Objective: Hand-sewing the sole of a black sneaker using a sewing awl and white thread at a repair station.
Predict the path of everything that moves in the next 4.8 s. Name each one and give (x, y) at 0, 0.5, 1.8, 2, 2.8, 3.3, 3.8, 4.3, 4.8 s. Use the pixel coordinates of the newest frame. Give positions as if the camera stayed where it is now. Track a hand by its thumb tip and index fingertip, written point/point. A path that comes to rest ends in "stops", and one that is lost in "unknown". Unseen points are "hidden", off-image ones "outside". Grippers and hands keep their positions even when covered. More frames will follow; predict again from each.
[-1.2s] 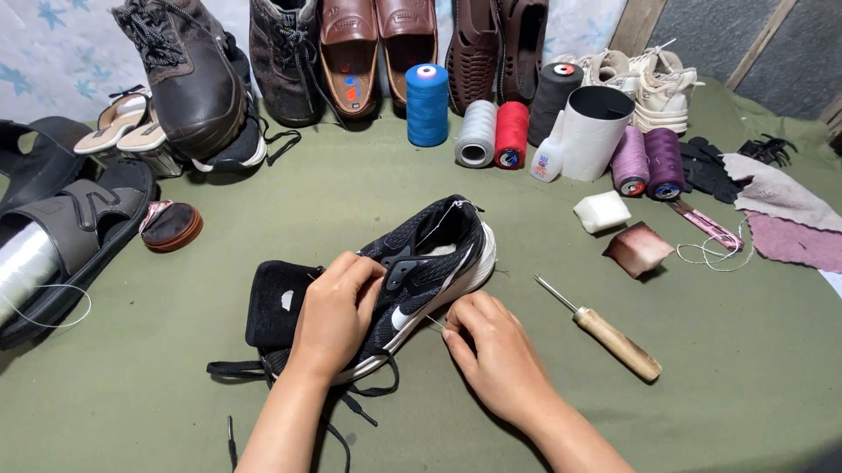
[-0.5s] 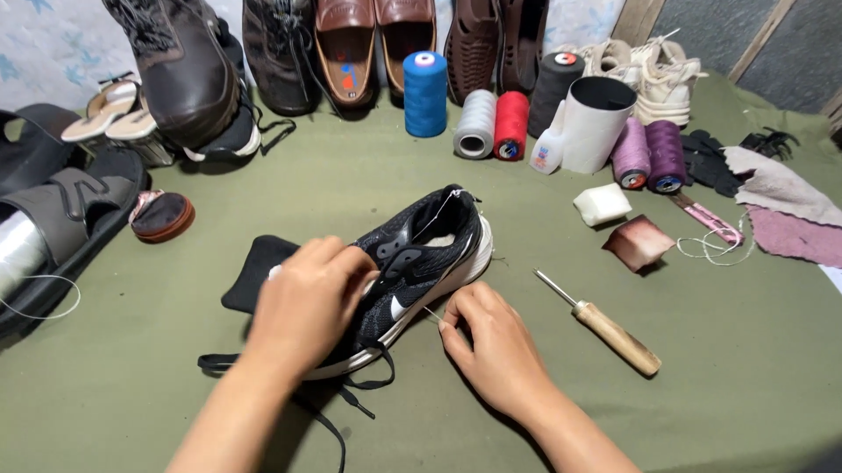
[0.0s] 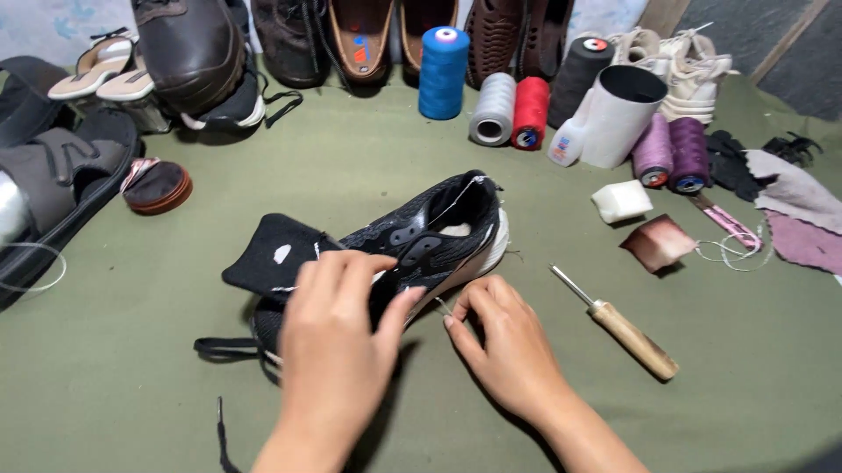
black sneaker with white sole: (392, 273) (389, 268) (390, 267) (395, 265) (406, 258) (403, 258) stops
wooden-handled sewing awl: (620, 327) (620, 327) (620, 327) (620, 327) (623, 328) (601, 326) (506, 348) (495, 354) (494, 357)
white sewing thread: (443, 306) (446, 302) (460, 301) (458, 295) (439, 298) stops
left hand: (414, 289)/(387, 266) (431, 300)/(393, 266) (423, 305)/(403, 288) (416, 295)/(400, 274) (407, 267)/(409, 245) (407, 265)/(408, 255) (409, 272)/(407, 262) stops
right hand: (450, 320)/(461, 322) (454, 317)/(465, 322) (465, 303)/(474, 315) (471, 299)/(477, 309) (561, 281)/(565, 270) (577, 308)/(570, 291) (477, 351)/(474, 308) (470, 348)/(463, 308) (467, 355)/(464, 303)

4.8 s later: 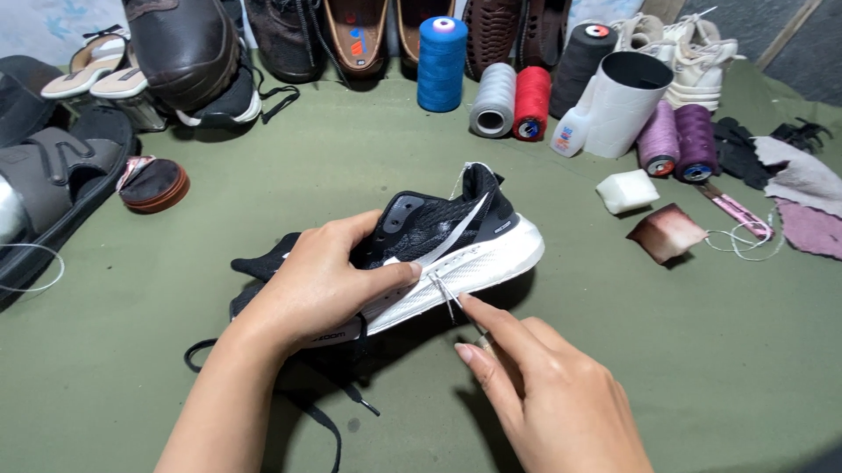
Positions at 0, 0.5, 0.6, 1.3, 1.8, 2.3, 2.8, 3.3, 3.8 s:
black sneaker with white sole: (401, 259) (400, 259) (399, 260) (399, 260) (399, 260) (398, 258) (398, 261) (399, 285) (400, 286)
wooden-handled sewing awl: (497, 355) (499, 345) (502, 342) (518, 339) (522, 338) (510, 333) (489, 303) (476, 323) (472, 329)
left hand: (412, 271)/(410, 261) (411, 273)/(408, 261) (412, 271)/(411, 258) (411, 273)/(409, 263) (410, 272)/(409, 264) (412, 270)/(410, 264) (409, 273)/(406, 268) (423, 307)/(426, 282) (422, 310)/(427, 281)
right hand: (470, 353)/(467, 300) (486, 359)/(493, 328) (491, 350)/(493, 324) (505, 341)/(505, 314) (510, 342)/(510, 314) (488, 334)/(491, 311) (501, 312)/(477, 311) (446, 302)/(468, 314) (440, 329)/(467, 314)

